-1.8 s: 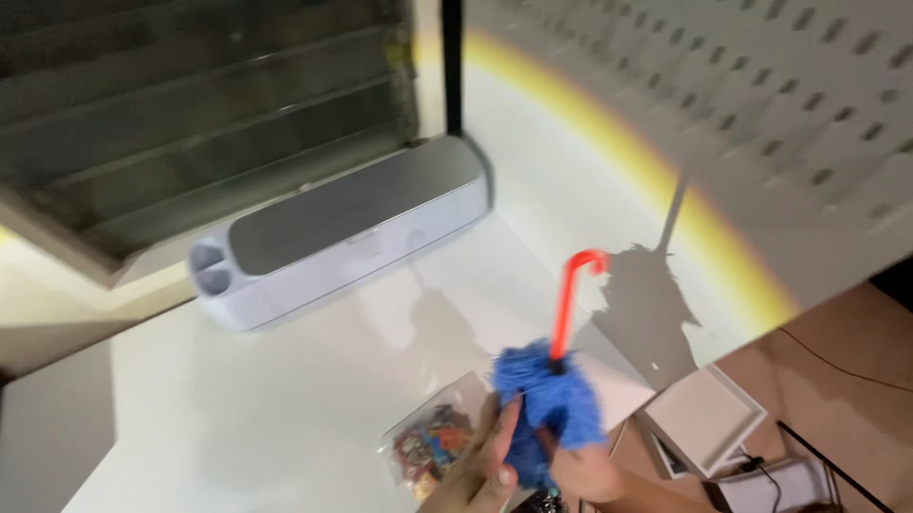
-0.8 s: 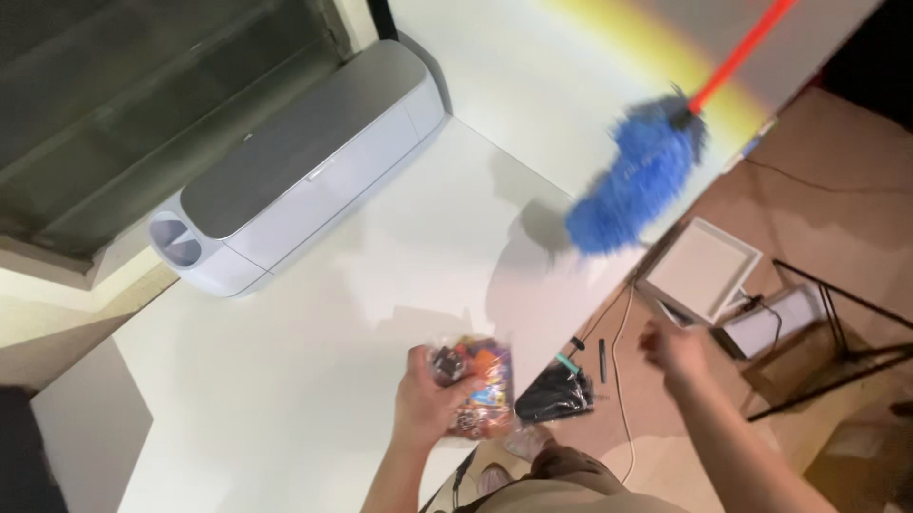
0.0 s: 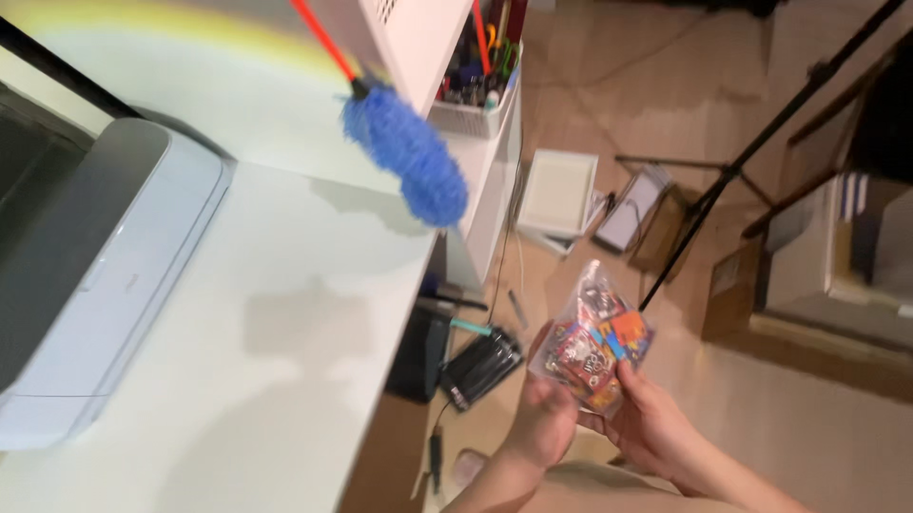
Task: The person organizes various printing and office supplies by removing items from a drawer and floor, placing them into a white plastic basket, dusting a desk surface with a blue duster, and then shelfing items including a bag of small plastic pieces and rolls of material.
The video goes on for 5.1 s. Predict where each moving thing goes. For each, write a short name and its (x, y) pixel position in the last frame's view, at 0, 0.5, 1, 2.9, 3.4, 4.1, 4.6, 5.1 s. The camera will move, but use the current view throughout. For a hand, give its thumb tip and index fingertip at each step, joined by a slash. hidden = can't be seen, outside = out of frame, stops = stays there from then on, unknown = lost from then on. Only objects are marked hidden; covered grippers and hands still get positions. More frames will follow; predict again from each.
clear bag of small colorful pieces: (593, 342) (785, 261) (690, 109) outside outside outside outside outside
left hand: (571, 400)/(561, 332) (765, 307)/(722, 267) (676, 149)/(630, 143) outside outside outside outside outside
right hand: (623, 370)/(584, 362) (863, 274)/(814, 220) (733, 143)/(712, 114) unknown

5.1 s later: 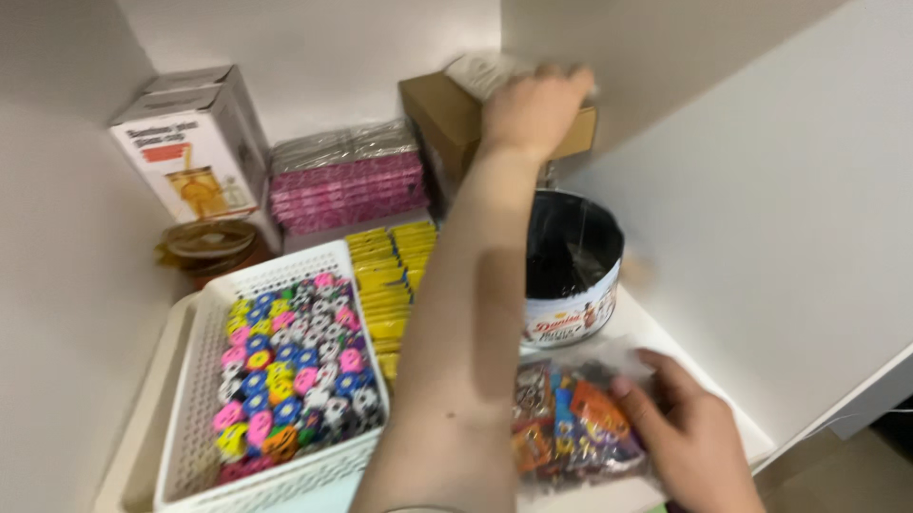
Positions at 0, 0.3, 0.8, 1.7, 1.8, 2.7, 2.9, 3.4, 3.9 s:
clear bag of small colorful pieces: (573, 420) (562, 499) stops
packs of white zip ties: (506, 74) (558, 47) (743, 448) (714, 449) (692, 420) (702, 403) (741, 459) (751, 475) (679, 413)
round cookie tin: (568, 271) (568, 271) (568, 271) (525, 285) (518, 289) (478, 374) stops
left hand: (563, 102)/(575, 92) (550, 111)/(599, 53) outside (572, 305)/(574, 295) (572, 311)/(576, 299) outside outside outside outside
right hand: (621, 392)/(628, 371) (677, 375)/(664, 361) outside/(782, 508) outside/(764, 393) (769, 509)/(745, 370) (793, 477)/(749, 423) (814, 498)/(783, 459) outside/(808, 483) (748, 483)/(767, 408)

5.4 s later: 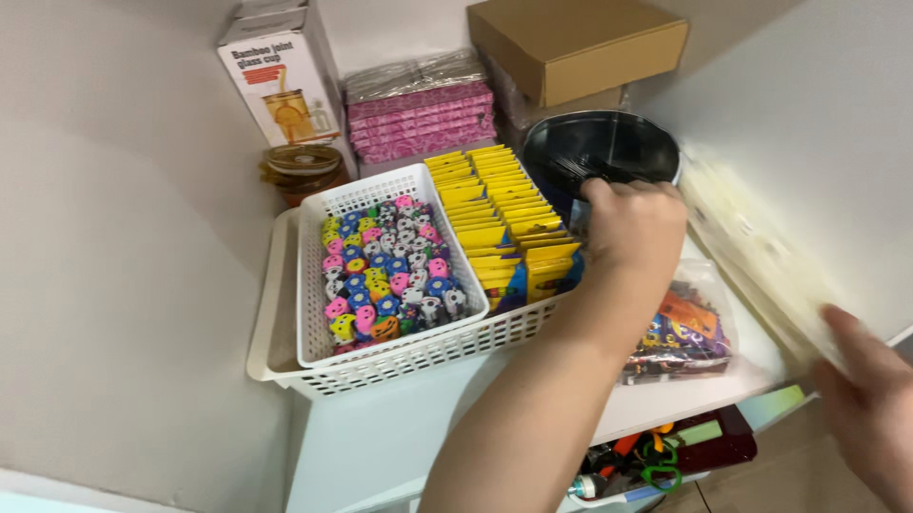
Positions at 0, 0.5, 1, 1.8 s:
packs of white zip ties: (763, 264) (744, 276) (730, 222) outside
round cookie tin: (599, 171) (603, 189) stops
left hand: (656, 212)/(655, 210) (829, 291)/(795, 271) (900, 361)/(723, 312) outside

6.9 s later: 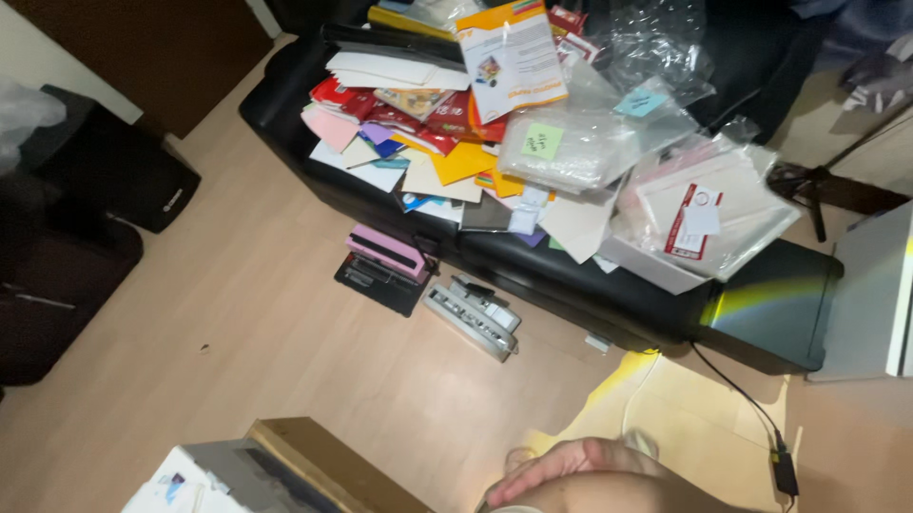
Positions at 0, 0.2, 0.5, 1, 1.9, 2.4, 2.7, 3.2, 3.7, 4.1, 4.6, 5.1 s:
right hand: (594, 451)/(510, 502) (711, 394)/(621, 437) outside/(874, 282) (737, 402)/(736, 364) (635, 321)/(625, 314) (546, 296)/(531, 297) (474, 379)/(461, 384) outside outside outside outside outside

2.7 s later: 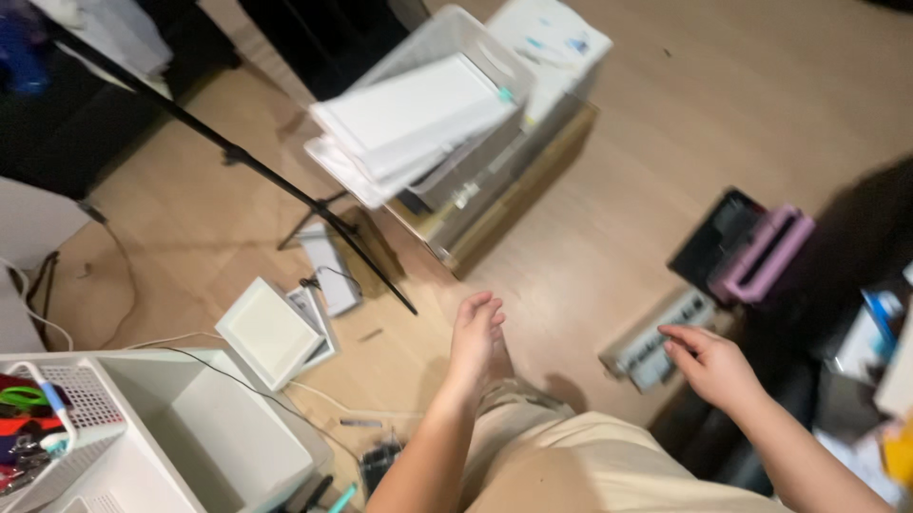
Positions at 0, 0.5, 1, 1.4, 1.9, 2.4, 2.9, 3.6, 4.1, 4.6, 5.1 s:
stack of white paper trimmers: (411, 125) (411, 125) (416, 123) (400, 146) (381, 97) (576, 57) outside (545, 55) (524, 53) hidden hidden
white perforated plastic basket: (442, 100) (442, 100) (442, 100) (442, 100) (442, 100) (442, 100) (442, 100) (458, 94) (483, 136) (514, 359) outside
clear bag of pink and blue items: hidden hidden hidden hidden hidden (453, 122) (453, 122) (453, 122) (453, 122) (453, 122) (430, 509)
left hand: (498, 313)/(494, 305) (373, 189)/(353, 222) (392, 190)/(362, 199) (404, 238)/(355, 240) (371, 180)/(293, 128) (582, 90)/(512, 85) outside (508, 144)/(498, 181) (552, 182)/(543, 177) (602, 335)/(588, 331) (625, 486)/(623, 487)
right hand: (672, 358)/(664, 342) (557, 224)/(549, 214) (538, 126)/(524, 124) (456, 116)/(396, 57) (480, 98)/(443, 64) (619, 121)/(598, 104) (702, 45)/(689, 43) (562, 58)/(553, 61) (543, 55)/(539, 42) (542, 270)/(515, 276) outside/(464, 504)

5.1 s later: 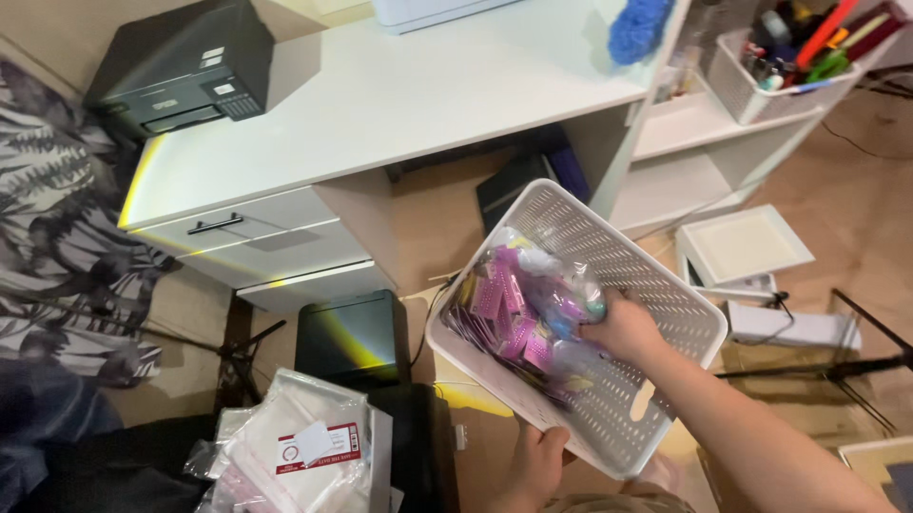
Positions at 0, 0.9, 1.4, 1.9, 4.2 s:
white perforated plastic basket: (573, 325) (475, 67) (473, 53) (473, 53) hidden
clear bag of pink and blue items: (564, 296) (710, 176) (699, 188) (701, 154) outside
left hand: (563, 440)/(562, 438) (514, 121)/(505, 119) (548, 76)/(524, 101) (770, 17)/(738, 27) outside
right hand: (583, 341)/(604, 317) (745, 98)/(711, 106) (731, 94)/(733, 92) (800, 60)/(799, 46) outside

